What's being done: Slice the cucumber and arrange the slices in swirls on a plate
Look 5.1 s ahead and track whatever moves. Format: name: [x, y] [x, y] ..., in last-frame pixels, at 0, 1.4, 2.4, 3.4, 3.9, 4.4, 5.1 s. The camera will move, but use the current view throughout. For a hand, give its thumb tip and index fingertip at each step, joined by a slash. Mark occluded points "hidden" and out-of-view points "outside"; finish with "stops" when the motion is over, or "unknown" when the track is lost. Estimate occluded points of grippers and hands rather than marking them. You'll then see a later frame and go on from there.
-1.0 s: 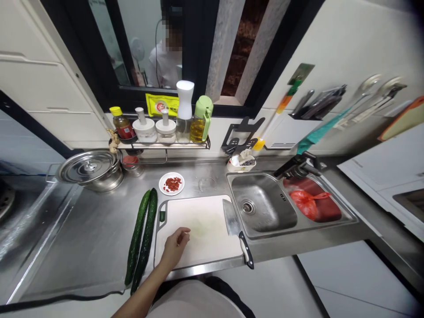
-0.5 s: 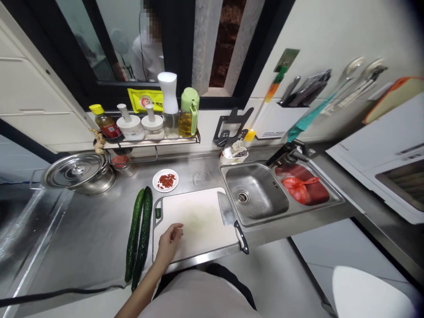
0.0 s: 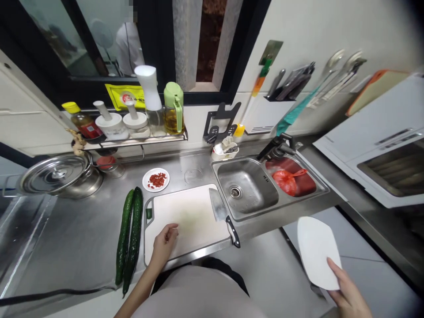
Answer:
white square plate: [319, 252] [196, 173] [193, 175] stops
short cucumber piece: [149, 213] [149, 213] [149, 213] [149, 211] [149, 211] [129, 201] [163, 210]
left hand: [176, 229]/[177, 225] [173, 228]/[172, 227] [161, 226]/[161, 225] [150, 211]/[143, 210] [148, 212]/[146, 211] [130, 204]/[127, 201] [162, 210]/[162, 209]
right hand: [326, 261]/[328, 254] [206, 172]/[207, 171] [201, 176]/[207, 177] [205, 184]/[206, 183] [215, 196]/[215, 194] [212, 197]/[212, 195] [224, 219]/[228, 212]

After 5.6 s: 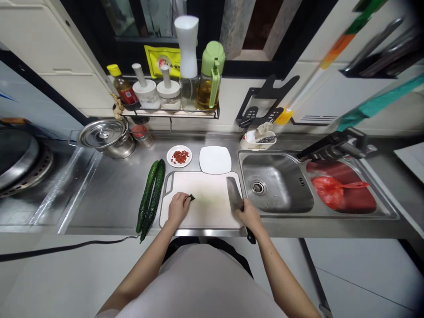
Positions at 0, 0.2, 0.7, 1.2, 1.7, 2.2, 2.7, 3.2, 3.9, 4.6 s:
black-handled kitchen knife: [239, 208] [235, 209] [210, 202] [203, 205] [202, 206] [200, 207] [198, 203] [200, 204] [199, 202] [211, 199]
left hand: [189, 198]/[189, 196] [189, 199]/[192, 197] [190, 201]/[193, 197] [190, 201]/[194, 198] [190, 201]/[194, 198] [190, 201]/[193, 200] [190, 201]/[193, 200] [190, 201]/[193, 200] [190, 200]/[193, 199] [179, 185]/[179, 180]
right hand: [240, 210]/[241, 203] [232, 207]/[234, 207] [214, 206]/[215, 206] [209, 211]/[209, 211] [207, 213]/[207, 213] [208, 216]/[205, 215] [206, 214]/[203, 213] [208, 214]/[205, 212] [206, 211]/[203, 210] [218, 202]/[211, 192]

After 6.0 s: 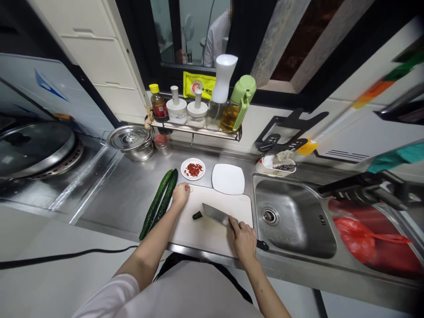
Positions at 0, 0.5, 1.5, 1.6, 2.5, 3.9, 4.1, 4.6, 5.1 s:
black-handled kitchen knife: [228, 221] [227, 221] [209, 224] [208, 224] [206, 225] [206, 220] [205, 220] [205, 219] [217, 218]
thin cucumber slice: [196, 197] [190, 190] stops
left hand: [187, 189]/[189, 188] [186, 189]/[187, 188] [197, 218]/[200, 214] [197, 218]/[201, 214] [197, 218]/[200, 217] [197, 218]/[200, 217] [196, 218]/[200, 216] [197, 218]/[201, 216] [193, 213]/[194, 209]
right hand: [235, 227]/[231, 217] [233, 227]/[230, 218] [214, 231]/[214, 230] [213, 232]/[213, 231] [214, 238]/[210, 234] [212, 233]/[209, 230] [212, 232]/[209, 230] [211, 228]/[208, 226] [224, 225]/[218, 218]

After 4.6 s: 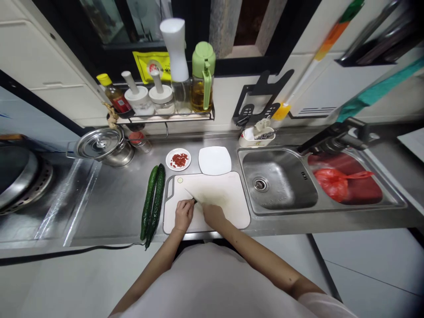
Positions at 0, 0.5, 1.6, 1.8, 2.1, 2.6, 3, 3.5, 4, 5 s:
black-handled kitchen knife: [200, 203] [211, 199] [223, 204] [228, 201] [228, 200] [227, 199] [226, 197] [224, 195] [208, 206] [203, 209]
thin cucumber slice: hidden [199, 191] [187, 189] [182, 182] stops
left hand: [192, 204]/[196, 202] [187, 201]/[187, 197] [186, 189]/[188, 188] [179, 183]/[181, 179] [180, 180]/[181, 175] [181, 180]/[183, 180] [176, 179]/[177, 176] [184, 205]/[186, 201] [191, 204]/[194, 200] [192, 205]/[194, 200]
right hand: [207, 210]/[205, 209] [218, 204]/[212, 199] [232, 207]/[224, 195] [236, 206]/[229, 196] [235, 205]/[230, 195] [234, 205]/[229, 193] [233, 203]/[229, 194] [227, 201]/[224, 196] [213, 211]/[213, 210] [209, 216]/[208, 215]

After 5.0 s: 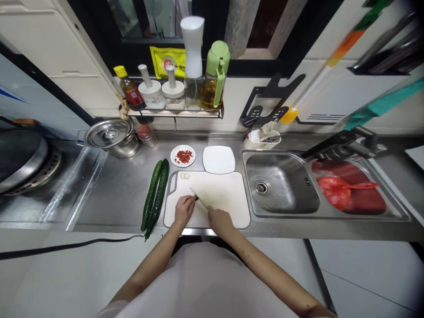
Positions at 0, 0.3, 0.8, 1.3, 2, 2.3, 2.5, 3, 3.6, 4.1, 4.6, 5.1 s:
black-handled kitchen knife: [205, 206] [203, 205] [202, 203] [201, 202] [200, 201] [201, 201] [200, 201] [215, 201] [217, 206] [226, 205] [228, 203] [227, 201]
thin cucumber slice: hidden hidden hidden hidden hidden hidden hidden [202, 194] [200, 199] [188, 180] [189, 176] [191, 176]
left hand: [193, 201]/[196, 196] [193, 200]/[196, 198] [193, 200]/[196, 199] [193, 200]/[196, 198] [193, 200]/[196, 198] [193, 200]/[196, 198] [193, 200]/[196, 199] [177, 192]/[179, 187] [204, 200]/[204, 199] [186, 180]/[188, 178] [187, 175]/[190, 172] [188, 175]/[187, 176]
right hand: [211, 212]/[209, 211] [211, 214]/[208, 213] [210, 214]/[207, 211] [209, 212]/[206, 210] [208, 211]/[205, 209] [207, 210]/[204, 208] [207, 210]/[205, 208] [223, 205]/[215, 195] [224, 209]/[215, 198] [233, 209]/[226, 199] stops

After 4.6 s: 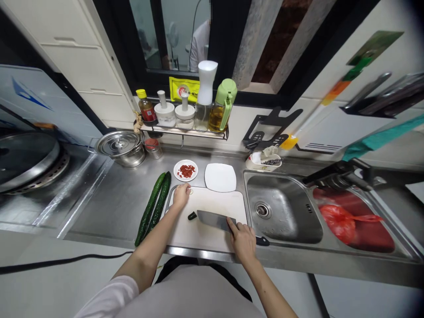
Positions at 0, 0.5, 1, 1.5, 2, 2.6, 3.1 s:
black-handled kitchen knife: [227, 223] [226, 222] [226, 217] [206, 221] [203, 223] stops
left hand: [188, 190]/[190, 188] [188, 190]/[188, 190] [180, 201]/[182, 199] [190, 216]/[193, 213] stops
right hand: [233, 229]/[228, 218] [232, 229]/[227, 216] [227, 221]/[225, 218] [211, 227]/[211, 227] [209, 231]/[208, 230] stops

